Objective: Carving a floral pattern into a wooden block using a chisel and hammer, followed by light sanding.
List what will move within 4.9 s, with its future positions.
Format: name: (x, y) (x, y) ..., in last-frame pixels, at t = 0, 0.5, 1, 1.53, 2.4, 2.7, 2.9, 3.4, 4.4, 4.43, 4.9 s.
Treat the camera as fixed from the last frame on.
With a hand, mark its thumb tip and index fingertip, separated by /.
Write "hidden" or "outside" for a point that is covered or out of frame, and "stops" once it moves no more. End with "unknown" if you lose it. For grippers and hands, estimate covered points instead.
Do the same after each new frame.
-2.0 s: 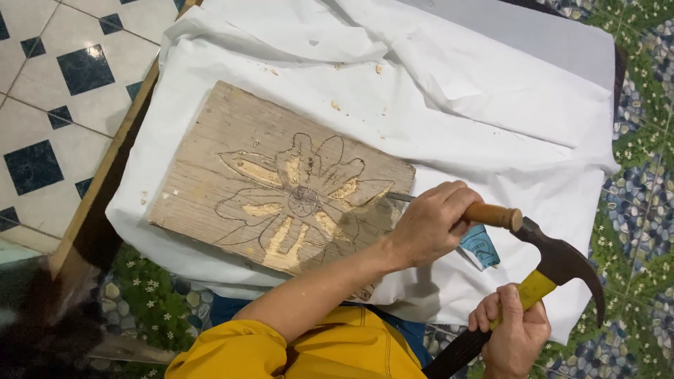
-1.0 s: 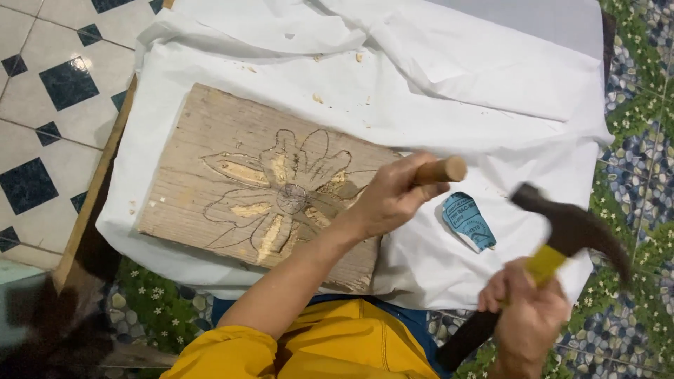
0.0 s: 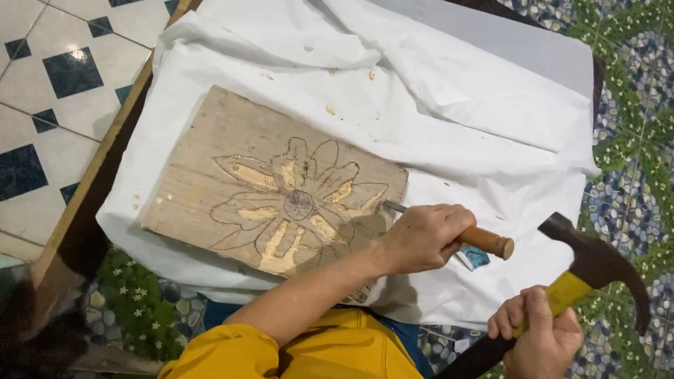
wood-handled chisel: (455, 230) (446, 215) (445, 222) (442, 218) (438, 209) (436, 209) (444, 213) (443, 226) (436, 224) stops
claw hammer with yellow and black handle: (560, 296) (540, 289) (531, 282) (526, 279) (577, 300) (546, 300) (558, 300) (544, 307) (518, 301) (510, 298) (504, 293)
left hand: (462, 233)/(464, 230) (451, 226)/(458, 216) (452, 229)/(456, 222) (451, 227)/(452, 219) (448, 222)/(452, 216) (448, 222)/(449, 212) (465, 232)/(474, 213) (468, 245)/(474, 234) (460, 228)/(462, 229) stops
right hand: (537, 289)/(528, 296) (520, 285)/(511, 289) (510, 280)/(503, 283) (506, 278)/(500, 281) (548, 293)/(540, 303) (521, 297)/(517, 300) (534, 293)/(526, 300) (524, 301)/(515, 307) (500, 297)/(496, 300) (496, 297)/(490, 299) (490, 293)/(481, 296)

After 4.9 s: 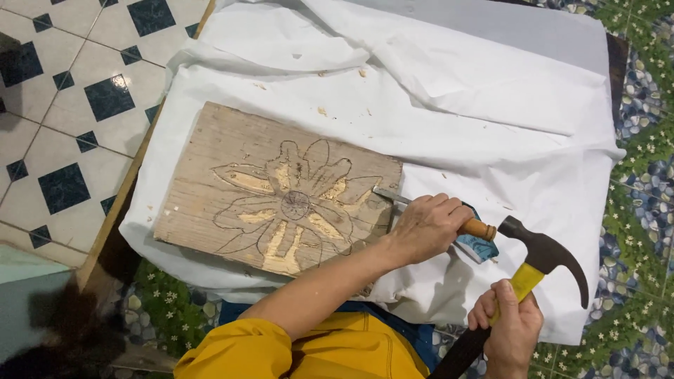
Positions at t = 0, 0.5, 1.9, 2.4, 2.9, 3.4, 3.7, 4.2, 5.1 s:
wood-handled chisel: (437, 213) (439, 212) (438, 210) (432, 210) (438, 210) (437, 209) (432, 207) (432, 209) (426, 203)
claw hammer with yellow and black handle: (521, 282) (531, 285) (534, 282) (520, 281) (532, 284) (524, 280) (515, 276) (521, 277) (506, 274)
left hand: (464, 221)/(463, 221) (463, 225)/(473, 213) (459, 219)/(464, 213) (460, 216)/(460, 219) (465, 222)/(470, 210) (460, 219)/(466, 211) (456, 215)/(463, 215) stops
right hand: (505, 283)/(497, 286) (512, 283)/(506, 288) (508, 279)/(505, 283) (502, 281)/(497, 285) (511, 280)/(508, 285) (507, 278)/(506, 282) (499, 275)/(492, 281) (503, 275)/(497, 279) (490, 273)/(483, 276)

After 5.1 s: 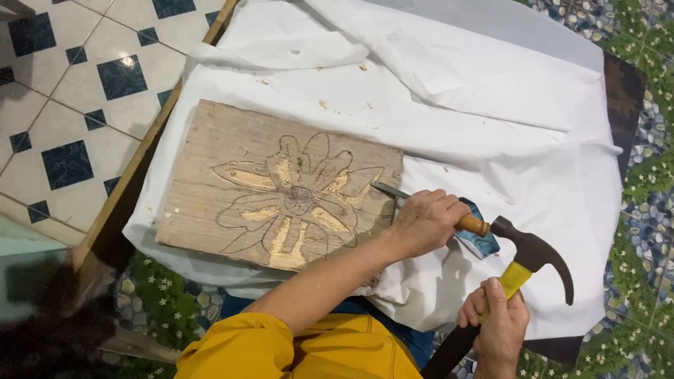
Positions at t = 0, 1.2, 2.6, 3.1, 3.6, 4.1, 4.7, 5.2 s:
wood-handled chisel: (432, 207) (386, 151) (332, 152) (329, 149) (324, 148) (324, 150) (331, 152) (320, 154)
claw hammer with yellow and black handle: (511, 281) (523, 277) (497, 243) (334, 114) (324, 116) (311, 99) (302, 118) (303, 112)
left hand: (462, 215)/(461, 216) (416, 163)/(415, 141) (342, 140)/(342, 144) (339, 132)/(340, 145) (331, 132)/(329, 156) (332, 134)/(330, 150) (334, 136)/(331, 146) (319, 132)/(316, 144)
right hand: (495, 279)/(488, 282) (505, 278)/(500, 281) (479, 246)/(473, 255) (344, 129)/(361, 129) (330, 128)/(349, 130) (320, 118)/(339, 118) (309, 126)/(329, 129) (313, 127)/(332, 124)

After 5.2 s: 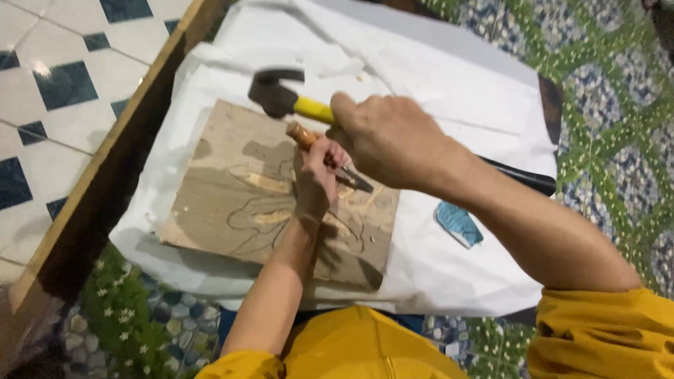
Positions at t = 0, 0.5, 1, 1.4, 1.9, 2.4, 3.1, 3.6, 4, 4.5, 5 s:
wood-handled chisel: (327, 157) (337, 158) (351, 162) (339, 158) (346, 160) (343, 157) (349, 159) (353, 165) (350, 163) stops
claw hammer with yellow and black handle: (326, 114) (344, 130) (372, 129) (373, 134) (367, 132) (366, 124) (370, 129) (364, 144) (370, 136) (378, 133) (373, 140)
left hand: (328, 135)/(324, 147) (346, 143)/(341, 146) (365, 157)/(364, 157) (343, 141)/(335, 142) (355, 147)/(349, 158) (352, 142)/(342, 147) (359, 147)/(352, 155) (365, 163)/(355, 170) (360, 160)/(358, 162) (355, 153)/(349, 154) (356, 156)/(356, 162)
right hand: (338, 128)/(350, 128) (357, 142)/(367, 147) (378, 145)/(387, 148) (384, 145)/(389, 152) (382, 143)/(391, 151) (376, 138)/(389, 145) (380, 142)/(391, 149) (369, 158)/(395, 161) (377, 149)/(403, 154) (385, 147)/(403, 149) (375, 153)/(396, 156)

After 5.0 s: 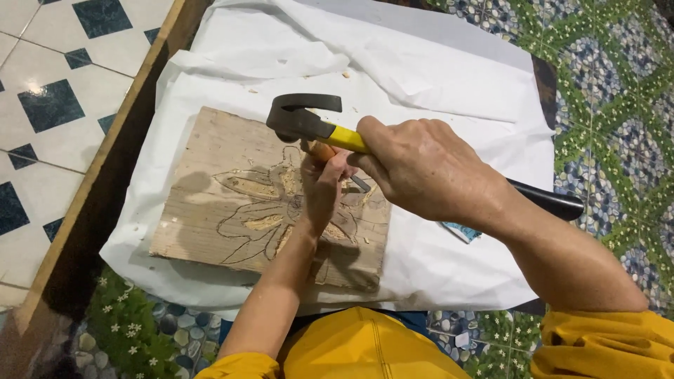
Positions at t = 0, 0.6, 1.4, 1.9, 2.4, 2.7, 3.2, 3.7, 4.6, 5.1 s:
wood-handled chisel: (335, 163) (345, 170) (346, 167) (344, 169) (341, 168) (332, 163) (330, 169) (372, 154) (328, 194) (330, 202)
claw hammer with yellow and black handle: (355, 141) (366, 146) (393, 154) (375, 152) (394, 164) (433, 218) (447, 235) stops
left hand: (343, 158)/(343, 164) (363, 174)/(355, 178) (361, 165)/(352, 175) (355, 161)/(352, 167) (349, 149)/(347, 166) (336, 138)/(329, 148) (321, 137)/(313, 150) (401, 147)/(397, 147) (345, 202)/(356, 189) (350, 213)/(361, 200)
right hand: (358, 155)/(380, 156) (369, 159)/(392, 163) (392, 168)/(412, 169) (377, 167)/(402, 171) (396, 185)/(408, 191) (426, 223)/(423, 233) (441, 236)/(433, 243) (441, 236)/(433, 240) (443, 233)/(435, 238) (437, 231)/(431, 236)

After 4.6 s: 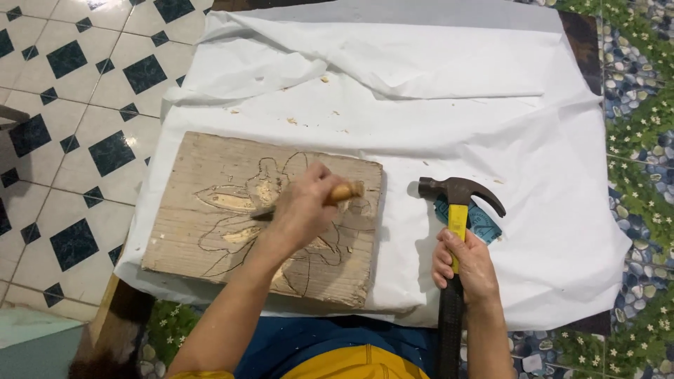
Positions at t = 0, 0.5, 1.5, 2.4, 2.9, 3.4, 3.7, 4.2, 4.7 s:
wood-handled chisel: (313, 200) (320, 208) (325, 203) (324, 204) (320, 202) (319, 213) stops
left hand: (332, 206)/(340, 192) (344, 216)/(352, 202) (352, 209)/(352, 196) (348, 207)/(348, 197) (347, 204)/(342, 194) (346, 217)/(353, 194) (344, 213)/(349, 197) (344, 217)/(351, 185) (348, 203)/(347, 193)

